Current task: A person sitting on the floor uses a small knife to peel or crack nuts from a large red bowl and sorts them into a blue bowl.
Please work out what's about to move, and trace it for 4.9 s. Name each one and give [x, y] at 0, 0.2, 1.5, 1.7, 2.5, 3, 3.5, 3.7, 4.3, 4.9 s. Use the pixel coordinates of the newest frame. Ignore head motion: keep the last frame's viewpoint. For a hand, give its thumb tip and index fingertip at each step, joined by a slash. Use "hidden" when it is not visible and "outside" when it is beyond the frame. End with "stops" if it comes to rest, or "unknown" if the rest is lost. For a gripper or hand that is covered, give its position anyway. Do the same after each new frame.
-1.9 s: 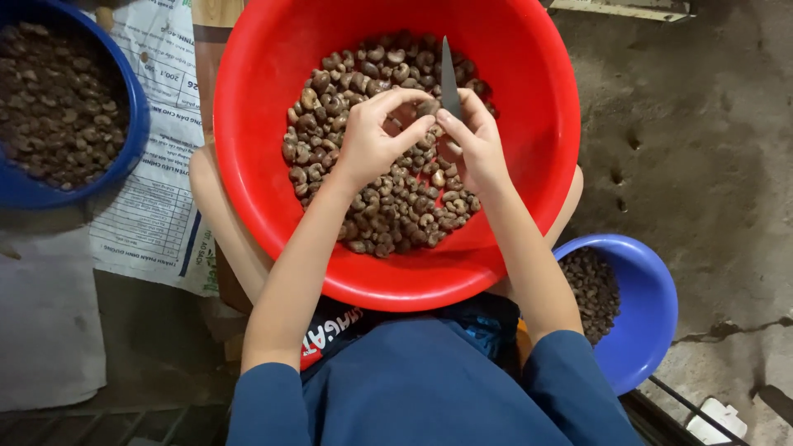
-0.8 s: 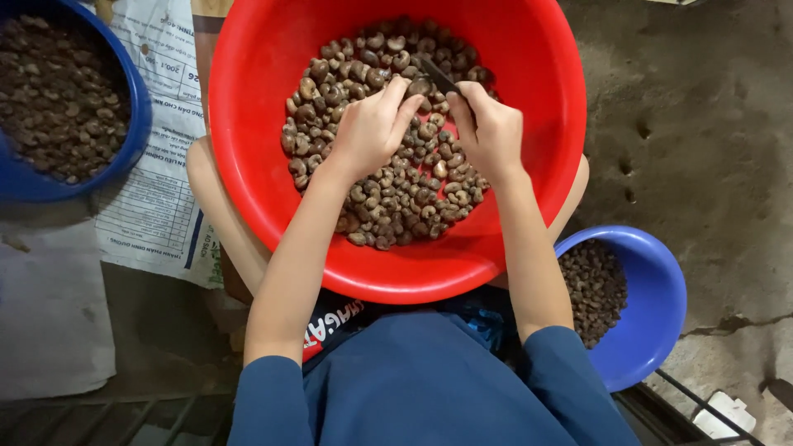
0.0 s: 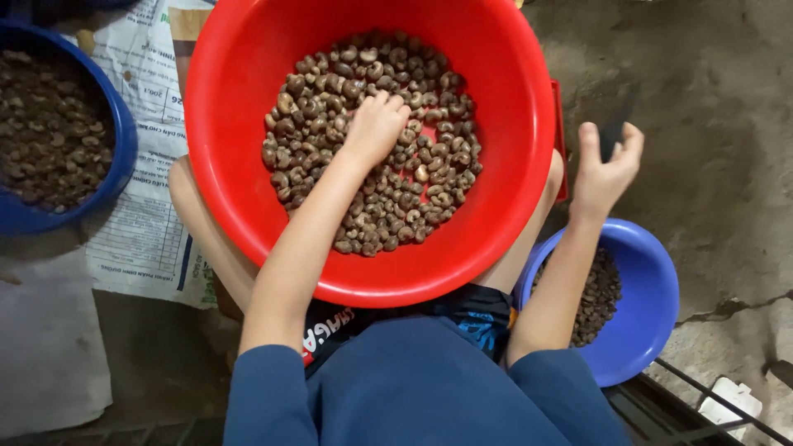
small dark knife: [616, 126] [581, 104] [423, 75] [422, 72] [419, 97] [428, 80] [425, 89] [414, 88] [424, 76] [423, 96]
brown cashew nut: hidden hidden [410, 110] [408, 106] [387, 91] [402, 104] [403, 108] [383, 87] [401, 103] [394, 101]
left hand: [399, 116]/[400, 112] [410, 115]/[409, 112] [417, 124]/[406, 104] [408, 119]/[405, 95] [384, 102]/[383, 84] [404, 116]/[399, 93] [401, 116]/[409, 102] [384, 99]/[380, 79] [399, 114]/[397, 95] [401, 114]/[388, 101]
right hand: [587, 126]/[609, 121] [551, 109]/[569, 101] [416, 101]/[419, 97] [418, 97]/[416, 92] [430, 111]/[430, 97] [428, 103]/[423, 104] [410, 119]/[418, 101] [423, 105]/[419, 103] [428, 99]/[425, 93] [429, 114]/[425, 113]

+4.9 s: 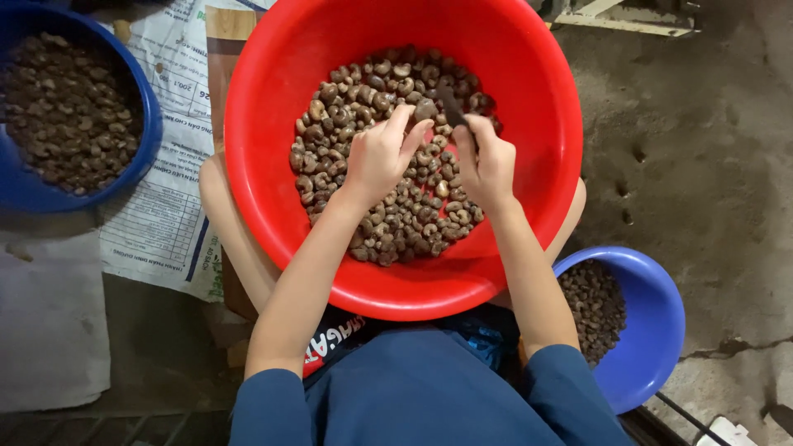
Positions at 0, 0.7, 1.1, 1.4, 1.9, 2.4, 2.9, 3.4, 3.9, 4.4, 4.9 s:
small dark knife: [452, 109] [471, 106] [646, 142] [613, 91] [531, 70] [530, 77] [525, 80] [492, 82] [455, 96] [448, 113] [447, 102]
brown cashew nut: [424, 111] [441, 142] hidden hidden hidden hidden hidden hidden hidden hidden hidden
brown cashew nut: hidden hidden hidden hidden hidden hidden hidden [447, 126] [431, 121] [401, 106] [410, 106]
left hand: [430, 125]/[417, 111] [448, 154]/[445, 131] [387, 133]/[351, 101] [417, 182]/[382, 162] [486, 175]/[470, 158] [474, 230]/[495, 206] [424, 162]/[425, 155] [447, 133]/[447, 119] [429, 134]/[428, 110] [407, 115]/[402, 97] [411, 117]/[409, 102]
right hand: [457, 127]/[453, 125] [443, 134]/[454, 131] [615, 139]/[634, 138] [586, 99]/[597, 88] [520, 76]/[530, 73] [522, 83]/[531, 77] [517, 90]/[525, 85] [489, 103]/[497, 96] [451, 122]/[458, 110] [461, 125]/[462, 117] [467, 116]/[471, 112]

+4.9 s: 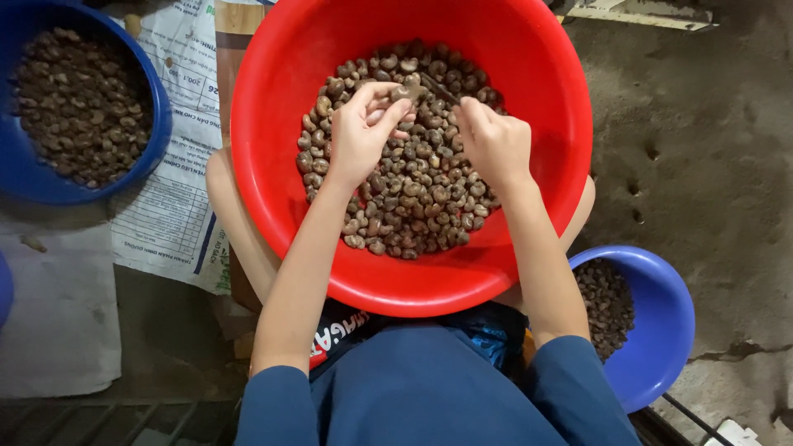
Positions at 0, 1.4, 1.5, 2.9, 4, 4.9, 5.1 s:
small dark knife: [442, 92] [443, 108] [450, 90] [438, 101] [445, 104] [469, 85] [476, 88]
brown cashew nut: [404, 94] [422, 96] [418, 91] [411, 93] [426, 107] [445, 125] [451, 115]
left hand: [405, 106]/[403, 91] [414, 108]/[417, 93] [413, 106]/[413, 92] [415, 106]/[411, 81] [432, 121]/[433, 114] [435, 134]/[434, 115] [440, 133]/[445, 122]
right hand: [462, 106]/[466, 102] [456, 116]/[458, 109] [465, 111]/[468, 102] [460, 118]/[462, 109] stops

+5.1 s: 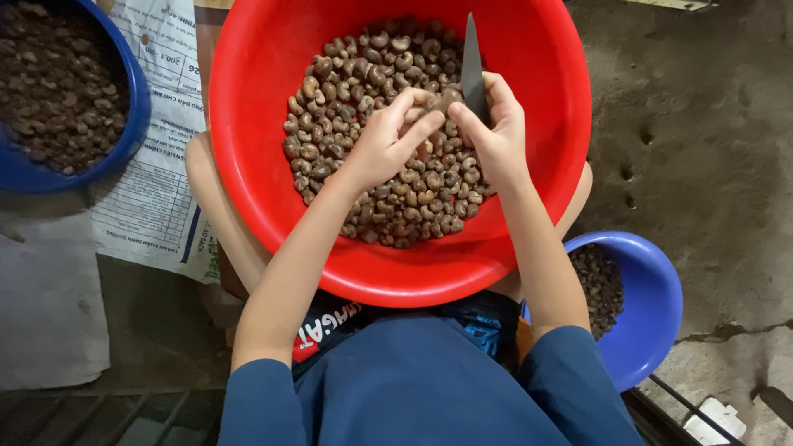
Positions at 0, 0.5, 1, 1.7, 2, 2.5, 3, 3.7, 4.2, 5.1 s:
small dark knife: [472, 72] [449, 95] [478, 82] [643, 143] [540, 73] [447, 67] [477, 73] [458, 80] [455, 89] [475, 81]
brown cashew nut: [446, 100] [423, 89] [461, 113] hidden hidden hidden hidden hidden hidden hidden
brown cashew nut: hidden hidden hidden hidden hidden [434, 97] [440, 93] [424, 75] [423, 78] [446, 109]
left hand: [435, 119]/[439, 108] [422, 100]/[429, 114] [452, 127]/[454, 125] [440, 181]/[440, 179] [424, 170]/[437, 170] [438, 113]/[434, 61] [438, 107]/[438, 84] [417, 93]/[415, 64] [417, 94]/[418, 66] [450, 124]/[455, 103]
right hand: [455, 108]/[464, 82] [464, 112]/[464, 102] [478, 111]/[476, 93] [615, 146]/[631, 152] [519, 90]/[530, 87] [437, 102]/[441, 89] [450, 93]/[461, 88] [477, 101]/[481, 106] [471, 104]/[474, 111] [463, 111]/[461, 106]

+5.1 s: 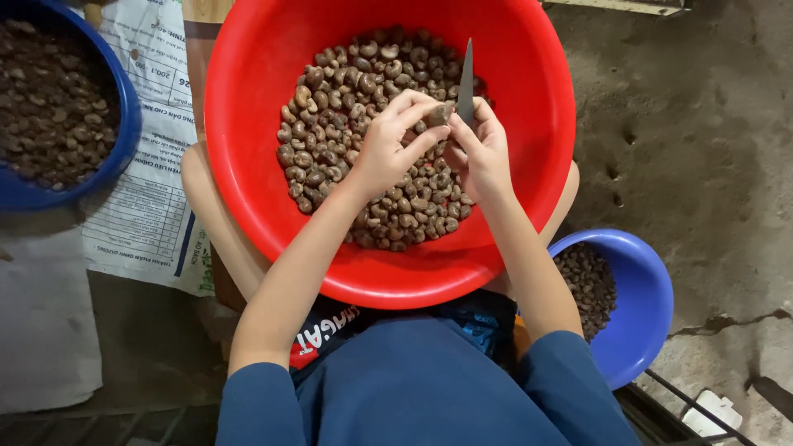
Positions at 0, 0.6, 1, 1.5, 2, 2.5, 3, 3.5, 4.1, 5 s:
small dark knife: [466, 87] [451, 99] [476, 100] [475, 98] [447, 111] [496, 90] [666, 164] [611, 68] [517, 53] [427, 89]
brown cashew nut: [439, 114] [430, 111] [440, 118] [447, 117] [420, 97] [482, 126] hidden hidden hidden hidden
left hand: [443, 129]/[447, 108] [431, 123]/[422, 102] [433, 131]/[426, 109] [446, 127]/[447, 108] [420, 110]/[419, 88] [468, 144]/[479, 119] [489, 125]/[477, 93] [428, 226]/[442, 207] [412, 110]/[415, 98] [404, 89]/[402, 62]
right hand: [455, 116]/[453, 111] [468, 117]/[468, 115] [465, 114]/[465, 119] [450, 121]/[463, 110] [461, 126]/[465, 119] [482, 128]/[486, 109] [635, 163]/[658, 173] [590, 78]/[592, 78] [510, 64]/[521, 64] [451, 106]/[454, 98]

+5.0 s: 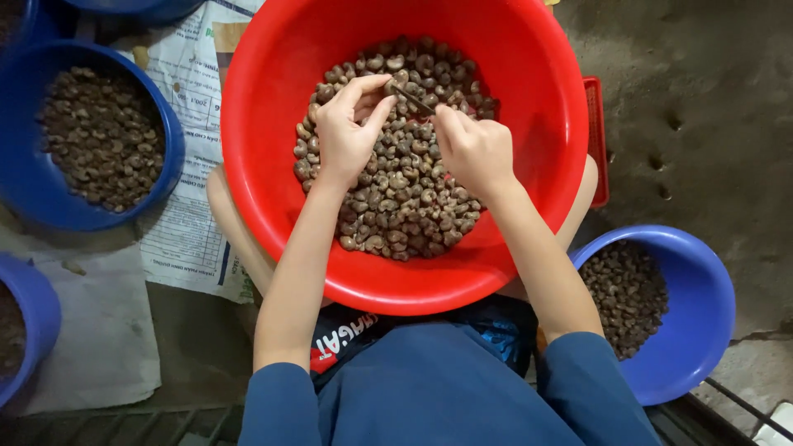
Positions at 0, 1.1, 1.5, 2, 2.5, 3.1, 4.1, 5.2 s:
small dark knife: [416, 100] [444, 75] [442, 92] [433, 103] [444, 84] [453, 85] [441, 97] [455, 98]
brown cashew nut: [393, 87] [431, 109] [421, 104] [402, 90] [426, 120] [401, 98] [426, 114] [427, 106]
left hand: [392, 103]/[387, 77] [421, 125]/[426, 109] [415, 113]/[422, 102] [396, 101]/[404, 97] [426, 132]/[425, 114] [412, 111]/[419, 93] [422, 130]/[411, 121] [423, 122]/[420, 108]
right hand: [442, 115]/[442, 107] [439, 104]/[437, 95] [441, 105]/[443, 97] [444, 111]/[449, 101] [437, 109]/[440, 97] [451, 104]/[444, 114] [453, 113]/[458, 104] [469, 120]/[477, 118]

